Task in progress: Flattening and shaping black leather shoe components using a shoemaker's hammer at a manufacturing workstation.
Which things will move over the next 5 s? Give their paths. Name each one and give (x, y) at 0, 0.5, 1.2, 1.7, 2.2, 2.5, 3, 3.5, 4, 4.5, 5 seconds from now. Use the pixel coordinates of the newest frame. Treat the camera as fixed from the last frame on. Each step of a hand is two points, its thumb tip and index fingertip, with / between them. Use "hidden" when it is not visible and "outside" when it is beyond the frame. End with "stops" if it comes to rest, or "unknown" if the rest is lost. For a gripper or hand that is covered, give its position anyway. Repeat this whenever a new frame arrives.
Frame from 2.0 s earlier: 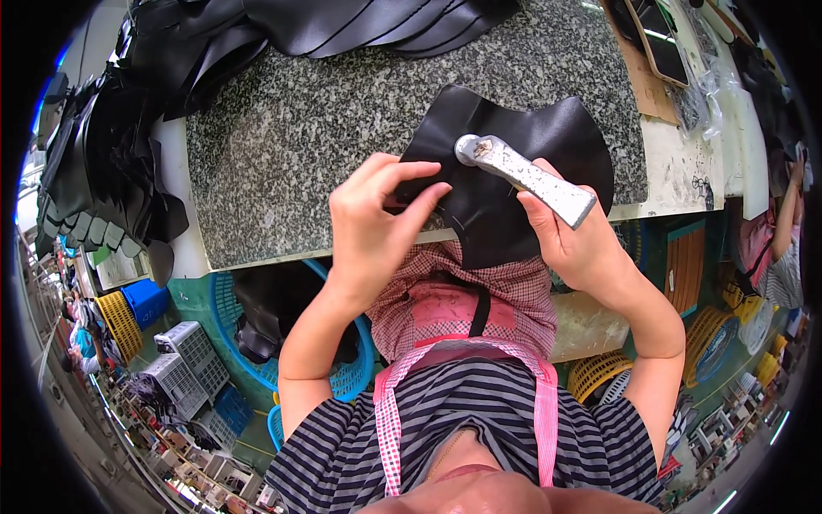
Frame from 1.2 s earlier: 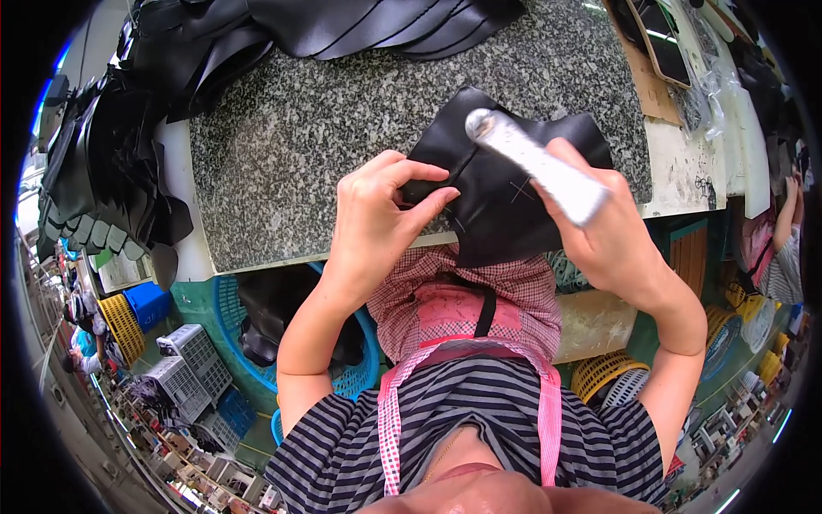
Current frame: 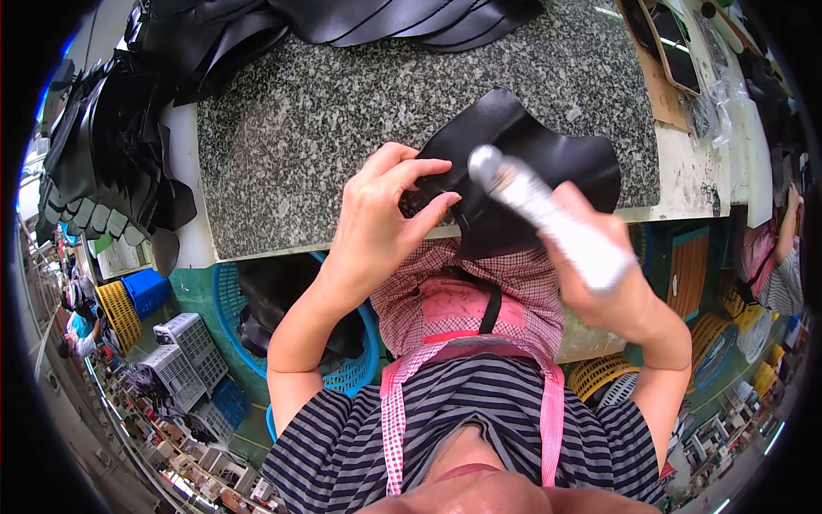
shoemaker's hammer with wooden handle: (546, 216) (529, 225) (512, 192) (488, 219) (604, 160) (594, 154) (531, 170) (501, 184) (503, 179) (521, 178) (492, 12)
black leather shoe upper: (514, 176) (517, 178) (512, 180) (519, 174) (508, 184) (515, 186) (437, 257) (409, 265) (350, 295) (288, 310) hidden
black leather shoe upper: (334, 14) (334, 14) (334, 14) (334, 14) (334, 14) (334, 14) (334, 14) (334, 14) (334, 14) (334, 14) outside
left hand: (448, 194)/(443, 168) (436, 184)/(440, 167) (450, 202)/(439, 160) (448, 202)/(440, 148) (456, 204)/(436, 140) (519, 193)/(499, 112) (435, 188)/(463, 198) (392, 207)/(443, 205) (287, 277)/(309, 270) (219, 279)/(207, 269) outside
right hand: (542, 241)/(546, 214) (534, 238)/(541, 233) (532, 220)/(533, 198) (495, 233)/(514, 217) (556, 191)/(573, 142) (549, 175)/(563, 168) (479, 207)/(499, 203) (450, 221)/(469, 218) (467, 218)/(467, 210) (492, 205)/(496, 207) (473, 5)/(488, 30)

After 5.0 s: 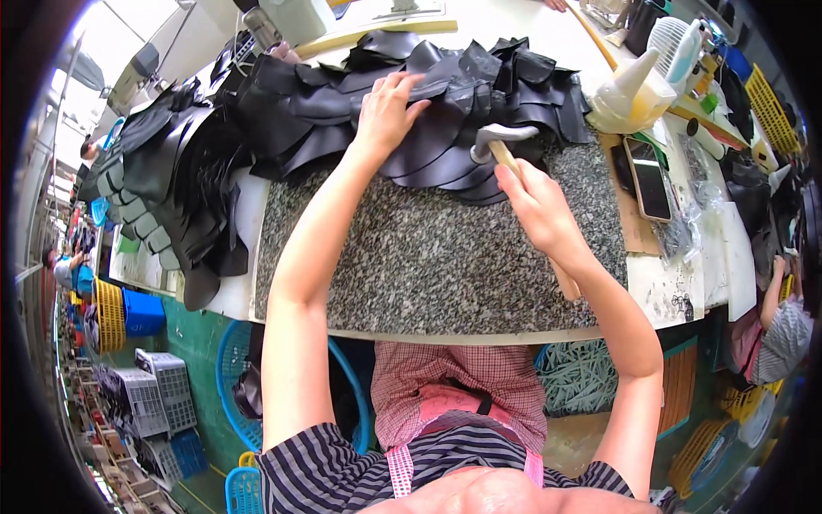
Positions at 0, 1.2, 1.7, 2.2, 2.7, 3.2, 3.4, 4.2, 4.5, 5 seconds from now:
shoemaker's hammer with wooden handle: (514, 173) (555, 332) (554, 338) (582, 302) (544, 308) (574, 296) (535, 304) (547, 307) (518, 326) (538, 288)
black leather shoe upper: (392, 128) (499, 327) (494, 320) (501, 319) (501, 318) (498, 318) (495, 320) (493, 319) (487, 314) (529, 296)
left hand: (427, 100)/(419, 84) (495, 310)/(501, 301) (495, 302)/(490, 286) (498, 303)/(490, 287) (477, 312)/(473, 289) (477, 312)/(470, 296) (476, 313)/(469, 296) (458, 323)/(455, 306) (456, 324)/(464, 310) (484, 299)/(486, 289)
right hand: (501, 168)/(509, 187) (559, 353)/(556, 345) (552, 353)/(548, 333) (572, 320)/(567, 316) (549, 322)/(554, 316) (563, 316)/(559, 313) (543, 327)/(546, 317) (546, 327)/(543, 311) (520, 342)/(522, 332) (535, 302)/(537, 300)

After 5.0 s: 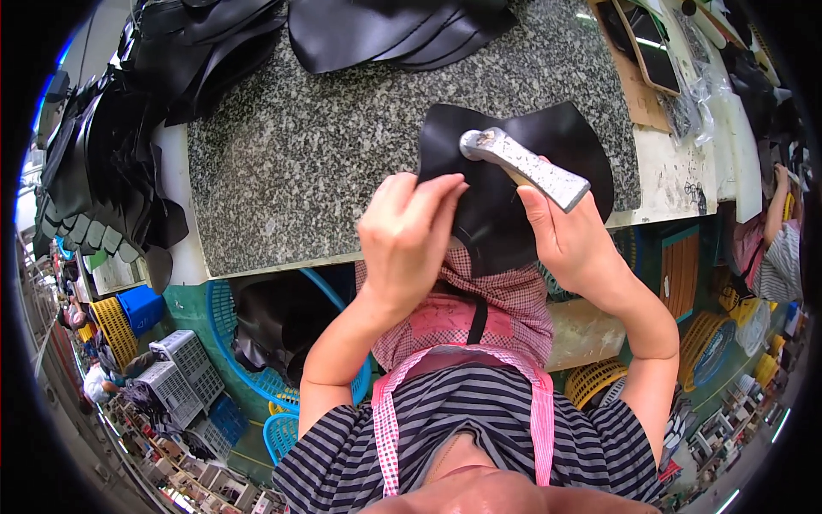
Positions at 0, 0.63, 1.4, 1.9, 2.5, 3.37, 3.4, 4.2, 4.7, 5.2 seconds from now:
shoemaker's hammer with wooden handle: (523, 168) (521, 181) (543, 196) (536, 176) (515, 186) (517, 208) (501, 213) (507, 181) (484, 220) (491, 208)
black leather shoe upper: (511, 180) (504, 184) (503, 186) (501, 185) (500, 184) (500, 185) (499, 184) (482, 189) stops
left hand: (453, 190)/(452, 177) (447, 200)/(446, 182) (446, 198)/(430, 183) (444, 200)/(429, 180) (432, 210)/(425, 192) (433, 211)/(426, 187) (432, 211)/(425, 188) (419, 213)/(411, 188) (420, 213)/(413, 181) (427, 222)/(418, 176)
right hand: (521, 188)/(523, 184) (516, 199)/(511, 187) (539, 215)/(530, 190) (521, 202)/(511, 183) (512, 209)/(503, 191) (518, 216)/(517, 212) (509, 223)/(507, 220) (523, 205)/(519, 194) (494, 242)/(500, 220) (515, 236)/(510, 207)

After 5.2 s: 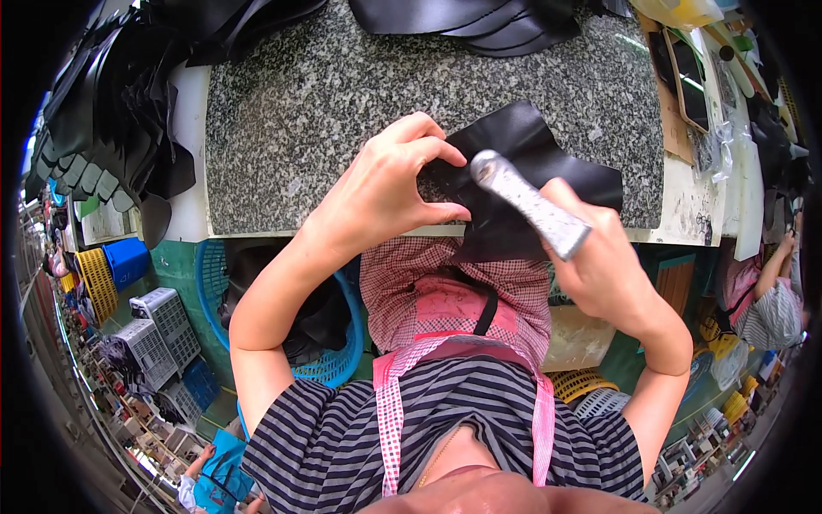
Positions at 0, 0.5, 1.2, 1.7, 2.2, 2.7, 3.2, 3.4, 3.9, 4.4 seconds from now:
shoemaker's hammer with wooden handle: (529, 203) (533, 214) (537, 180) (601, 149) (422, 247) (405, 240) (384, 240) (386, 240) (413, 234) (463, 242)
black leather shoe upper: (524, 180) (519, 182) (500, 183) (465, 219) (296, 326) (326, 339) (300, 361) (270, 320) (267, 285) (267, 295)
left hand: (461, 207)/(460, 159) (453, 204)/(459, 143) (461, 206)/(456, 134) (465, 193)/(430, 172) (257, 362)/(280, 336) (281, 317)/(295, 323) (264, 354)/(275, 332) (251, 342)/(242, 346) (301, 261)/(269, 259) (196, 368)/(187, 387)
right hand: (548, 233)/(548, 205) (533, 234)/(543, 218) (535, 208)/(527, 191) (568, 130)/(568, 110) (398, 257)/(377, 213) (383, 284)/(380, 238) (375, 290)/(366, 245) (380, 287)/(368, 246) (401, 264)/(392, 235) (462, 255)/(445, 253)

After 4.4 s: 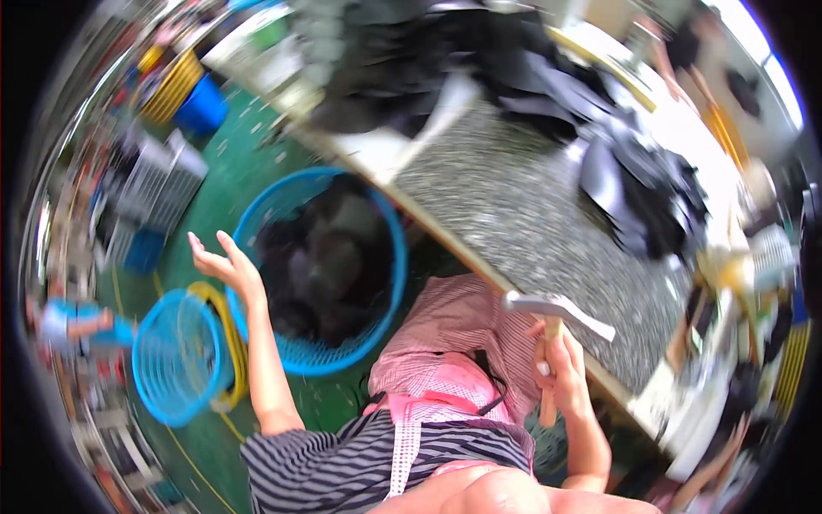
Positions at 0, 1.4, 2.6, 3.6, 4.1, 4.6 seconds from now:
shoemaker's hammer with wooden handle: (554, 329) (664, 329) (636, 356) (625, 343) (600, 332) (601, 337)
black leather shoe upper: (616, 180) (546, 348) (557, 334) (555, 332) (556, 328) (556, 322)
left hand: (219, 231)/(191, 232) (582, 317)/(602, 294) (581, 319)/(581, 305) (562, 316)/(568, 299) (551, 311)/(557, 299) (556, 313)/(562, 300)
right hand: (555, 333)/(529, 332) (659, 341)/(644, 338) (627, 360)/(624, 353) (613, 350)/(618, 347) (593, 352)/(600, 350) (594, 352)/(599, 350)

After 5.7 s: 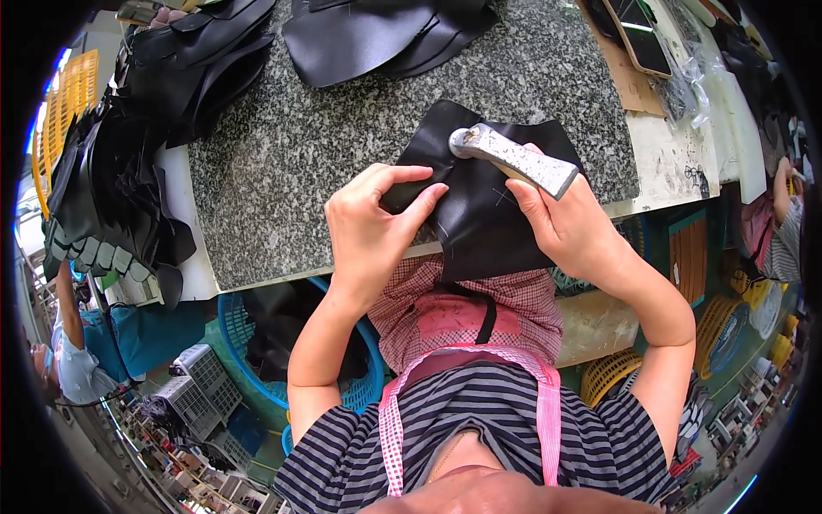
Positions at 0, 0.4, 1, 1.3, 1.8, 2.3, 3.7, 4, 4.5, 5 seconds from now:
shoemaker's hammer with wooden handle: (511, 158) (543, 155) (510, 167) (511, 167) (489, 185) (547, 201) (518, 196) (527, 198) (535, 241) (532, 228)
black leather shoe upper: (488, 193) (486, 193) (490, 190) (482, 189) (483, 187) (518, 183) stops
left hand: (435, 188)/(423, 169) (437, 189)/(424, 168) (436, 206)/(429, 190) (423, 193)/(415, 177) (428, 194)/(416, 175) (463, 199)/(451, 180) (453, 212)/(442, 181) (452, 215)/(439, 181) (441, 206)/(439, 183) (460, 227)/(439, 178)
right hand: (511, 181)/(516, 170) (527, 183)/(520, 148) (507, 191)/(503, 168) (507, 192)/(502, 171) (501, 209)/(508, 195) (552, 232)/(542, 203) (533, 220)/(539, 201) (537, 224)/(537, 198) (538, 253)/(540, 235) (542, 251)/(545, 231)

